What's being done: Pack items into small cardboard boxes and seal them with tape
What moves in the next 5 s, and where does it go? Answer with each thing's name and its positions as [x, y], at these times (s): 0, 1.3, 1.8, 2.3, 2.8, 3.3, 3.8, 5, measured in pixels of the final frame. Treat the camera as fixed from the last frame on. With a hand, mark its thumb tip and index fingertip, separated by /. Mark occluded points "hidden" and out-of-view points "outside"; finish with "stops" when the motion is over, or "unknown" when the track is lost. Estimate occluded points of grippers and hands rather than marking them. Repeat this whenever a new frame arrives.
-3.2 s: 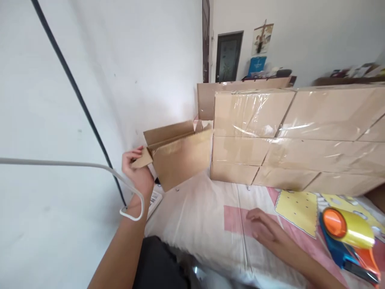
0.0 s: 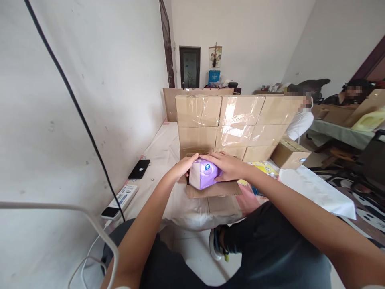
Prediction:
small cardboard box: [211, 181] [209, 182] [211, 181] [209, 189] [200, 197] stops
purple tissue pack: [203, 173] [210, 178] [211, 184] [212, 190] [205, 198] [202, 198] stops
left hand: [201, 155]/[199, 162] [205, 174]/[202, 173] unknown
right hand: [215, 178]/[198, 156] [210, 169]/[209, 170] [232, 160]/[233, 156] [237, 180]/[230, 168] [233, 183]/[222, 164] unknown

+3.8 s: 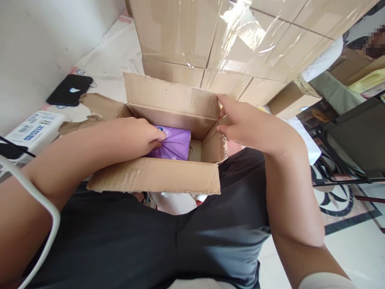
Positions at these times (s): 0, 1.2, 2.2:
small cardboard box: [168, 138] [169, 138] [169, 153]
right hand: [218, 125]/[212, 113] [220, 126]/[212, 105] [220, 127]/[208, 102]

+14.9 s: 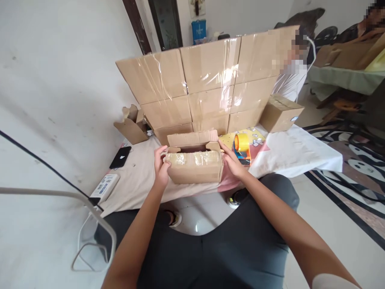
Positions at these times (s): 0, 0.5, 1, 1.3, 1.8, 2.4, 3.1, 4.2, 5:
small cardboard box: [194, 159] [192, 164] [192, 162] [192, 162] [192, 162] [192, 166] stops

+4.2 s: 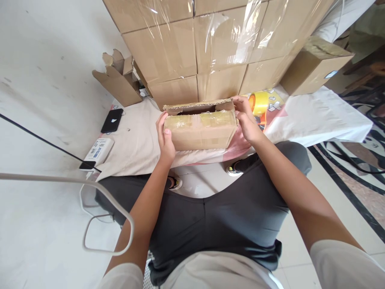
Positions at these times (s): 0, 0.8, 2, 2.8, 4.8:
small cardboard box: [200, 126] [200, 125] [198, 115] [175, 118] [175, 118]
tape dispenser with yellow tape roll: [260, 108] [260, 108] [253, 108] [229, 135] hidden
left hand: [166, 130]/[168, 115] [167, 130]/[168, 114] [198, 126]/[196, 114] [221, 148]/[217, 128] [229, 156]/[226, 166]
right hand: [233, 110]/[230, 101] [233, 110]/[230, 101] [243, 112]/[253, 95] [221, 139]/[229, 116] unknown

